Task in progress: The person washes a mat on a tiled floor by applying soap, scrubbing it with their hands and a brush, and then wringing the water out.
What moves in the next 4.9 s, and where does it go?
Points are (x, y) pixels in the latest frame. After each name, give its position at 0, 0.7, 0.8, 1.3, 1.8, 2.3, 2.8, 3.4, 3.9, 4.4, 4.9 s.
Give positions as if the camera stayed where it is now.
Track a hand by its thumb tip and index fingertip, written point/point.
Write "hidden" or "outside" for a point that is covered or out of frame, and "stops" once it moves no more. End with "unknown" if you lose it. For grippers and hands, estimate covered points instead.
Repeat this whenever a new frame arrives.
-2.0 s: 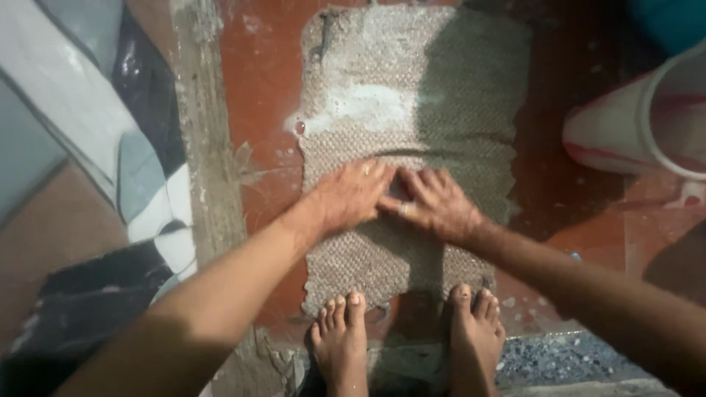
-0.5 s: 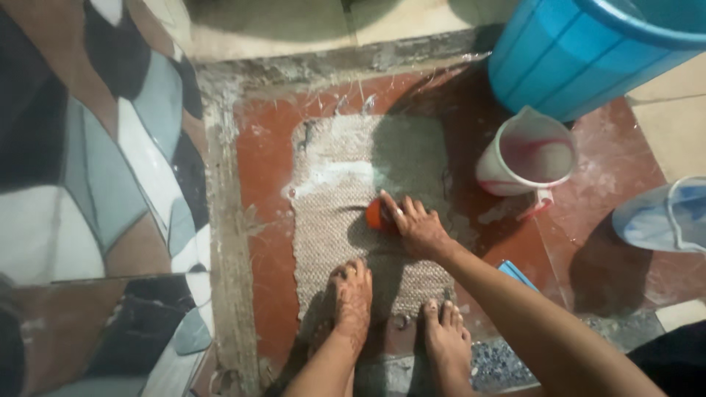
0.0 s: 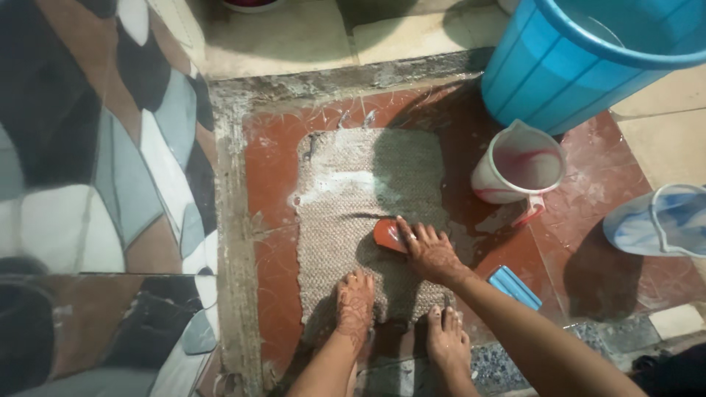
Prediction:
orange scrub brush: (397, 236) (414, 229) (423, 228) (419, 229) (419, 226) (408, 218) (363, 246) (381, 212) (390, 168) (388, 182) (388, 192)
left hand: (365, 291)/(365, 279) (373, 318)/(370, 315) (372, 319)/(370, 318) (379, 339)/(377, 311) (383, 306)/(326, 263) (379, 322)/(322, 266) (371, 324)/(324, 267) (369, 326)/(321, 268) (365, 322)/(320, 270) (367, 320)/(320, 266) (363, 315)/(326, 265)
right hand: (406, 259)/(400, 213) (414, 258)/(420, 217) (420, 252)/(432, 213) (419, 254)/(429, 216) (417, 249)/(427, 214) (400, 240)/(412, 200) (362, 266)/(341, 246) (377, 231)/(373, 213) (383, 181)/(379, 161) (381, 182)/(378, 166) (385, 214)/(374, 183)

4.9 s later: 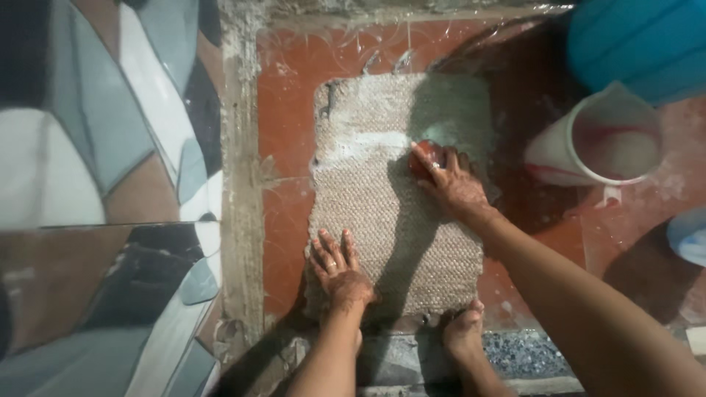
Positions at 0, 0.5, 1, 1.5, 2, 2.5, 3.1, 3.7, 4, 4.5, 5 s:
beige woven mat: (399, 196) (403, 216) (402, 219) (402, 225) (395, 216) (411, 215) (402, 212) (400, 213) (395, 211) (401, 209) (396, 214)
orange scrub brush: (430, 161) (439, 204) (438, 186) (359, 213) (354, 97) (339, 184) (350, 89) (396, 112) (408, 73) (409, 241) (453, 91)
left hand: (376, 292)/(342, 231) (387, 272)/(361, 267) (383, 295)/(334, 219) (357, 287)/(337, 253) (376, 297)/(335, 227) (358, 287)/(339, 247) (373, 294)/(338, 231) (359, 279)/(332, 220) (350, 270)/(331, 220) (376, 298)/(331, 223) (375, 295)/(328, 225)
right hand: (420, 186)/(416, 147) (428, 226)/(418, 191) (444, 208)/(421, 179) (367, 230)/(330, 203) (346, 121)/(334, 95) (353, 199)/(307, 189) (343, 115)/(338, 90) (390, 139)/(375, 117) (397, 95)/(393, 70) (437, 258)/(386, 249) (438, 108)/(446, 83)

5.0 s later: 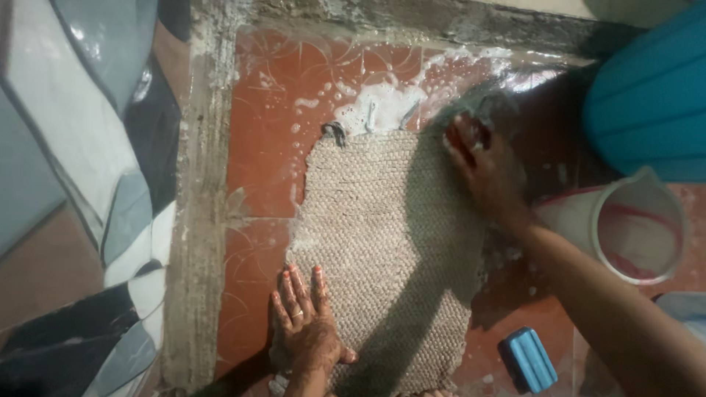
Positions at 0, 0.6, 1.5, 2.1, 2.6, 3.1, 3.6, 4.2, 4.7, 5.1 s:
orange scrub brush: (469, 136) (407, 265) (381, 255) (437, 134) (360, 192) (372, 180) (393, 144) (405, 121) (401, 112) (402, 116)
left hand: (356, 360)/(306, 270) (361, 359)/(317, 265) (361, 356)/(314, 266) (337, 337)/(313, 270) (341, 323)/(316, 262) (334, 331)/(319, 275) (338, 324)/(315, 264) (366, 359)/(313, 270) (374, 355)/(315, 270) (374, 355)/(314, 271)
right hand: (449, 153)/(462, 125) (387, 289)/(383, 264) (388, 261)/(378, 256) (421, 152)/(422, 121) (358, 219)/(336, 201) (357, 197)/(343, 178) (376, 165)/(373, 138) (391, 129)/(396, 93) stops

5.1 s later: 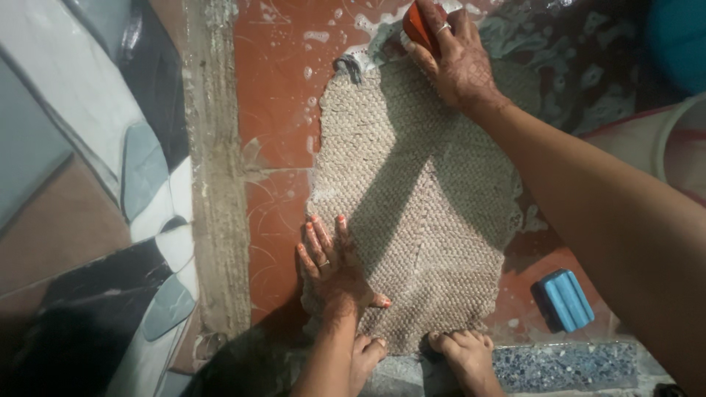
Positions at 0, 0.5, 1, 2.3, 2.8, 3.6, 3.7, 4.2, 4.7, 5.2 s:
beige woven mat: (415, 205) (414, 207) (419, 207) (415, 197) (413, 199) (402, 204) (404, 206) (406, 222) (409, 215) (397, 221)
orange scrub brush: (428, 33) (426, 34) (421, 43) (465, 141) (411, 205) (528, 59) (528, 64) (524, 180) (615, 254) (615, 254)
left hand: (394, 301)/(330, 218) (391, 304)/(331, 218) (385, 297)/(332, 217) (387, 297)/(332, 210) (386, 301)/(329, 213) (370, 290)/(327, 212) (374, 295)/(328, 213) (381, 308)/(322, 214) (386, 295)/(330, 214) (411, 227)/(370, 188)
right hand: (411, 51)/outside (410, 52)/outside (401, 70)/(427, 10) (442, 154)/(439, 154) (405, 229)/(420, 202) (507, 74)/(532, 21) (504, 81)/(528, 29) (515, 216)/(528, 163) (515, 202)/(540, 175) (438, 217)/(453, 193)

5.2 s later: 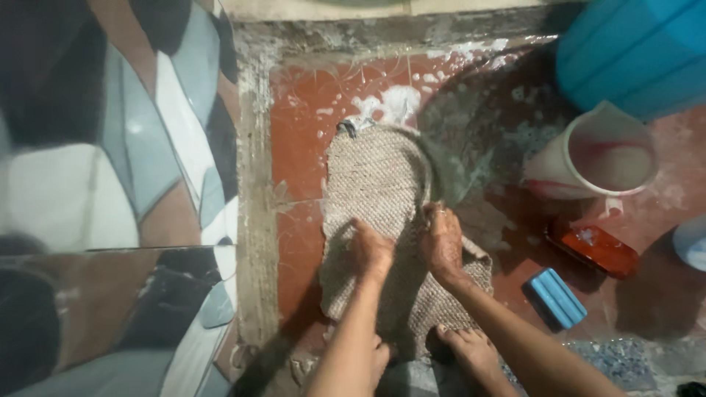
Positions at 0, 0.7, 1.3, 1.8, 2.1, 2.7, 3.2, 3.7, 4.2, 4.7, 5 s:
beige woven mat: (392, 232) (396, 239) (424, 226) (415, 325) (475, 345) (484, 353) (496, 349) (496, 361) (558, 396) (509, 381) (492, 339)
left hand: (400, 230)/(367, 209) (460, 238)/(436, 193) (342, 171)/(380, 130) (433, 266)/(489, 222) (524, 329)/(607, 256) (551, 326)/(605, 250) (575, 252)/(501, 235) outside/(662, 255) unknown
right hand: (423, 228)/(430, 207) (434, 163)/(427, 148) (541, 183)/(507, 150) (407, 323)/(439, 179) (442, 260)/(449, 177) (476, 221)/(463, 234) (455, 267)/(440, 254) (526, 253)/(499, 221) (566, 254)/(524, 214) (517, 286)/(504, 254) (494, 257)/(505, 240)

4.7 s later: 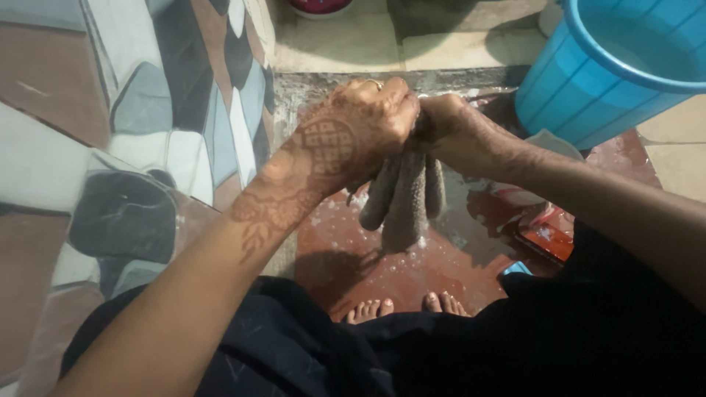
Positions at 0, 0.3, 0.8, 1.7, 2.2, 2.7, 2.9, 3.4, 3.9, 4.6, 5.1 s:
beige woven mat: (406, 179) (406, 178) (403, 169) (403, 132) (385, 133) (375, 115) (376, 124) (377, 127) (375, 126) (373, 128) (386, 107)
left hand: (396, 117)/(392, 110) (386, 127)/(393, 106) (417, 96)/(389, 125) (430, 121)/(415, 67) (396, 97)/(402, 74) (394, 39)/(403, 41) (385, 52)/(389, 44) (367, 52)/(374, 62) (362, 45)/(362, 62) (375, 43)/(374, 64) (380, 47)/(360, 17)
right hand: (407, 142)/(405, 137) (404, 142)/(410, 140) (407, 129)/(407, 120) (418, 79)/(410, 75) (403, 65)/(399, 55) (371, 167)/(390, 86) (362, 163)/(358, 125) (363, 156)/(357, 133) (354, 151)/(368, 125) (351, 155)/(380, 111) (361, 109)/(360, 95)

